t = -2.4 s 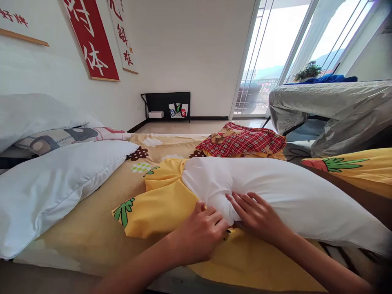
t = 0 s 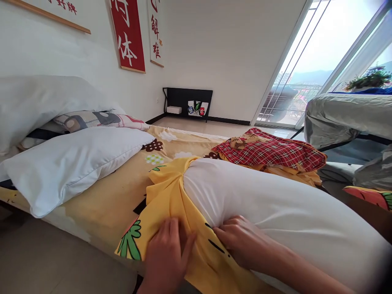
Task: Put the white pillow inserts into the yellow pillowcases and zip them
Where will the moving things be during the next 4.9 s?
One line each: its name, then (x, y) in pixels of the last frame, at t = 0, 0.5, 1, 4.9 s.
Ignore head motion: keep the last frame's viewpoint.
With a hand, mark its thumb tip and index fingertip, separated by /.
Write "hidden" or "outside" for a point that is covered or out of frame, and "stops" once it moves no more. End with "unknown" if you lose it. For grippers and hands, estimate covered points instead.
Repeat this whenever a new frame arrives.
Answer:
white pillow insert: (285, 220) (286, 215) (286, 217) (275, 219)
yellow carrot-print pillowcase: (178, 225) (176, 215) (183, 224) (189, 210)
left hand: (189, 236)/(182, 231) (202, 228)/(207, 240) (168, 256)/(166, 271) unknown
right hand: (224, 242)/(222, 245) (222, 238)/(226, 241) (223, 244)/(221, 245) (174, 241)/(175, 249)

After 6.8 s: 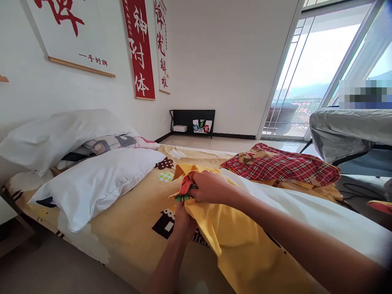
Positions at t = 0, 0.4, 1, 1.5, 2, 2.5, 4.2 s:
white pillow insert: (300, 211) (303, 213) (312, 218) (340, 229) (323, 229) (312, 235) (287, 224)
yellow carrot-print pillowcase: (230, 229) (233, 229) (244, 231) (245, 221) (230, 239) (209, 242) (170, 178)
left hand: (195, 197)/(195, 191) (181, 194)/(188, 191) (207, 201)/(209, 198) (206, 208)/(209, 220) (173, 188)/(177, 191) (167, 221)/(166, 219) (166, 214)/(161, 209)
right hand: (189, 192)/(195, 192) (186, 180)/(200, 183) (208, 157)/(210, 166) (220, 139)/(229, 149) (190, 174)/(202, 182) (230, 213)/(234, 217) (258, 187)/(263, 197)

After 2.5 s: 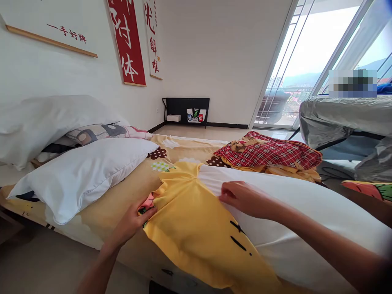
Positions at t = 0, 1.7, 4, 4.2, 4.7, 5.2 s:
white pillow insert: (294, 212) (272, 204) (297, 193) (299, 191) (308, 198) (284, 204)
yellow carrot-print pillowcase: (199, 225) (161, 167) (184, 160) (180, 158) (178, 168) (193, 166)
left hand: (158, 208)/(157, 207) (158, 202)/(153, 197) (232, 158)/(232, 157) (211, 164)/(213, 164) (221, 189)/(221, 191) unknown
right hand: (219, 197)/(224, 200) (247, 171)/(252, 180) (224, 174)/(215, 172) (231, 177)/(219, 168) (191, 140)/(193, 139) (217, 117)/(218, 127)

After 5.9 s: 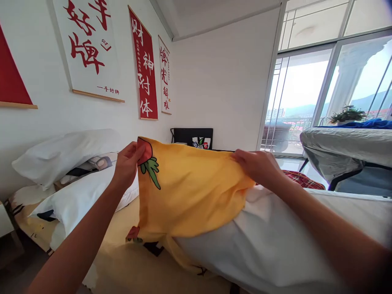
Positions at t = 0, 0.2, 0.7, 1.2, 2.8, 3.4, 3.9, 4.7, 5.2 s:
white pillow insert: (279, 238) (278, 236) (270, 230) (264, 233) (254, 234) (253, 222) (259, 222) (245, 236) (250, 239)
yellow carrot-print pillowcase: (187, 192) (190, 191) (188, 192) (185, 204) (186, 206) (184, 198) (190, 192) (182, 203) (183, 197)
left hand: (147, 146)/(146, 150) (149, 144)/(150, 148) (159, 155)/(164, 152) (147, 168)/(149, 164) (137, 176)/(138, 178) unknown
right hand: (233, 165)/(234, 169) (235, 165)/(238, 172) (230, 170)/(232, 177) (168, 160)/(169, 158) (155, 174)/(152, 169) (155, 180)/(153, 182) (163, 209)/(165, 210) (165, 171)/(172, 169) (180, 169)/(189, 176)

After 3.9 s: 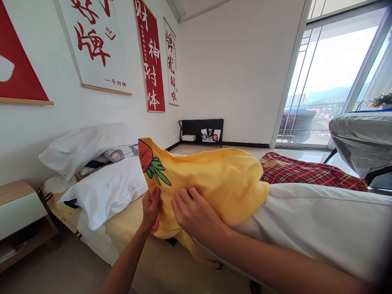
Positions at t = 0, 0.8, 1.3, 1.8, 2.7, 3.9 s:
white pillow insert: (294, 222) (275, 237) (281, 240) (300, 243) (305, 246) (300, 238)
yellow carrot-print pillowcase: (205, 186) (197, 197) (198, 191) (208, 196) (204, 189) (203, 186)
left hand: (159, 189)/(161, 188) (162, 199)/(165, 197) (158, 179)/(157, 169) unknown
right hand: (179, 204)/(180, 205) (179, 164)/(186, 162) (194, 162)/(203, 170) (204, 161)/(215, 173) (247, 148)/(255, 160) (253, 161)/(269, 170)

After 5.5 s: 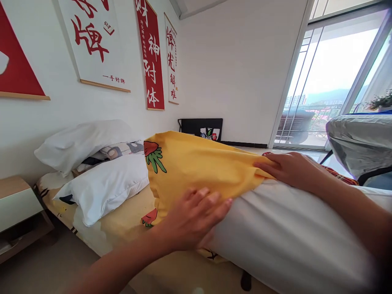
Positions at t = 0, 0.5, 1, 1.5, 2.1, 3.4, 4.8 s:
white pillow insert: (285, 229) (298, 227) (307, 223) (297, 224) (311, 225) (275, 212) (326, 238)
yellow carrot-print pillowcase: (193, 173) (187, 172) (194, 180) (198, 177) (199, 187) (189, 193) (196, 198)
left hand: (211, 222)/(228, 202) (222, 176)/(227, 170) (236, 198)/(238, 197) (192, 202)/(195, 210) (229, 213)/(229, 219) (236, 254)/(224, 242) (264, 197)/(236, 210)
right hand: (255, 162)/(266, 168) (242, 187)/(241, 161) (247, 173)/(244, 166) (249, 172)/(244, 166) (246, 177)/(241, 171) (263, 221)/(256, 214) (255, 212)/(245, 212)

